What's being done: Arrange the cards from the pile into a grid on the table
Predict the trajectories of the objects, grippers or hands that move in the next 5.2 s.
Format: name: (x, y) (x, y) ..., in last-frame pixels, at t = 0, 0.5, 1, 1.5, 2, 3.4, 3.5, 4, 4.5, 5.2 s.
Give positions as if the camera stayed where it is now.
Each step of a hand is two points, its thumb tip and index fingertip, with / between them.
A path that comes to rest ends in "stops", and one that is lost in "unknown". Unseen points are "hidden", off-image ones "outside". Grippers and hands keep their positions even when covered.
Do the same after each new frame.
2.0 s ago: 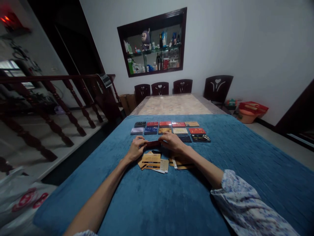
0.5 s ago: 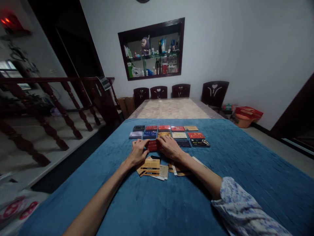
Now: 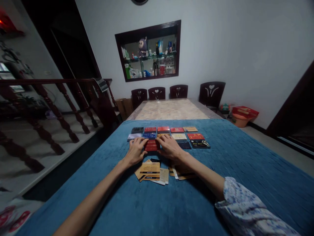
red card: (152, 145) (151, 138) (149, 129) stops
left hand: (145, 151)/(149, 140) (144, 144)/(150, 135) (144, 134)/(148, 128) (146, 131)/(149, 127) (146, 132)/(148, 131) (146, 130)/(149, 128) (146, 131)/(148, 129) (142, 139)/(146, 139) (142, 151)/(146, 151) (142, 170)/(145, 171)
right hand: (158, 150)/(156, 140) (157, 144)/(156, 138) (155, 133)/(155, 130) (155, 130)/(155, 127) (155, 131)/(155, 130) (156, 130)/(153, 127) (156, 130)/(154, 130) (155, 135)/(155, 137) (158, 151)/(157, 153) (157, 172)/(156, 165)

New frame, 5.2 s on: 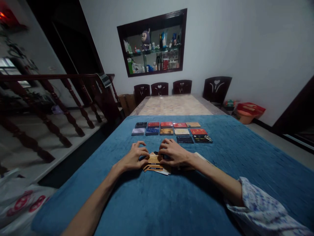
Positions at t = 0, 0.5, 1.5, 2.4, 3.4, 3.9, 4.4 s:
tan card with patterned black stripe: (154, 160) (154, 160) (153, 158) (153, 151) (155, 147) stops
left hand: (146, 161)/(148, 162) (148, 167)/(150, 163) (148, 156)/(149, 160) (145, 152)/(151, 149) (146, 150)/(151, 144) (148, 149)/(152, 141) (149, 152)/(153, 141)
right hand: (160, 163)/(159, 157) (159, 167)/(161, 162) (160, 156)/(161, 159) (162, 150)/(156, 146) (164, 149)/(156, 142) (164, 150)/(157, 140) (162, 148)/(158, 140)

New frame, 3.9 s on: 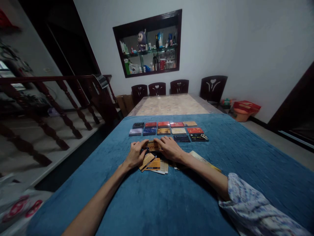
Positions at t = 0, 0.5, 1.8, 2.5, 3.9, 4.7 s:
tan card with patterned black stripe: (153, 146) (153, 146) (165, 144) (180, 137) (191, 120) (190, 122)
left hand: (145, 150)/(149, 141) (147, 152)/(150, 141) (157, 150)/(161, 141) (172, 142)/(176, 135) (185, 124)/(185, 123) (185, 125)/(185, 126)
right hand: (161, 150)/(154, 140) (159, 148)/(155, 140) (171, 150)/(168, 141) (187, 142)/(184, 136) (197, 123)/(194, 122) (196, 125)/(193, 124)

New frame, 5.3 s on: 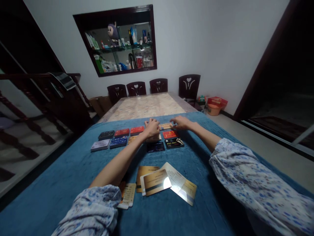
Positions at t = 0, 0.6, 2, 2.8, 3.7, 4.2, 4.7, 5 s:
shiny gold card: (157, 182) (157, 182) (156, 178) (155, 175) (154, 169) (155, 165) stops
left hand: (159, 129)/(160, 126) (148, 144)/(152, 140) (150, 193)/(150, 186) (146, 183)/(151, 183) (141, 174)/(150, 170) (141, 176)/(151, 164) (142, 173)/(150, 160) (144, 176)/(149, 160)
right hand: (173, 127)/(170, 122) (172, 135)/(170, 137) (166, 190)/(161, 176) (166, 178)/(161, 176) (166, 169)/(158, 164) (166, 169)/(156, 157) (164, 173)/(157, 155) (163, 173)/(157, 157)

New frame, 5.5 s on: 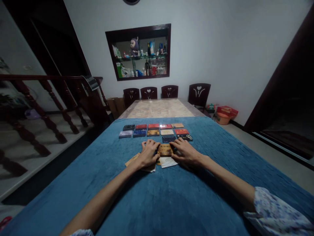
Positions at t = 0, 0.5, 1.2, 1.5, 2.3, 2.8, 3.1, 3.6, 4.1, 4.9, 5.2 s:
shiny gold card: (165, 149) (158, 143) (154, 134) stops
left hand: (158, 155)/(161, 146) (152, 149)/(156, 142) (147, 139)/(151, 133) (147, 136)/(151, 131) (147, 137)/(149, 135) (145, 137)/(149, 134) (145, 137)/(151, 133) (147, 136)/(152, 131) (150, 143)/(155, 140) (163, 164)/(163, 162) (164, 168)/(162, 165)
right hand: (172, 155)/(168, 145) (166, 149)/(163, 141) (160, 138)/(160, 135) (159, 135)/(159, 132) (160, 136)/(159, 133) (159, 136)/(159, 134) (160, 135)/(158, 134) (159, 133)/(158, 130) (167, 135)/(166, 138) (175, 162)/(172, 157) (176, 165)/(172, 159)

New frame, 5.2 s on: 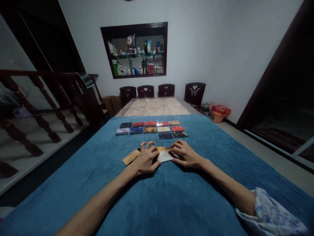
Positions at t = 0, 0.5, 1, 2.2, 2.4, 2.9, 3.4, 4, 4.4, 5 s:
black card with silver-white back: (165, 156) (165, 155) (164, 152) (164, 148) (163, 147) (163, 148) (166, 148) (174, 142) (178, 137) (180, 133)
left hand: (160, 163)/(159, 160) (160, 161)/(159, 161) (158, 155)/(159, 157) (153, 154)/(161, 144) (153, 154)/(161, 144) (157, 155)/(160, 144) (160, 154)/(162, 144) (167, 148)/(170, 141) (173, 142)/(175, 136) (176, 137)/(175, 133)
right hand: (172, 160)/(168, 155) (172, 160)/(168, 154) (172, 152)/(169, 152) (172, 149)/(165, 143) (172, 149)/(165, 142) (171, 153)/(166, 141) (173, 153)/(168, 142) (180, 148)/(174, 137) (186, 141)/(179, 133) (186, 137)/(181, 130)

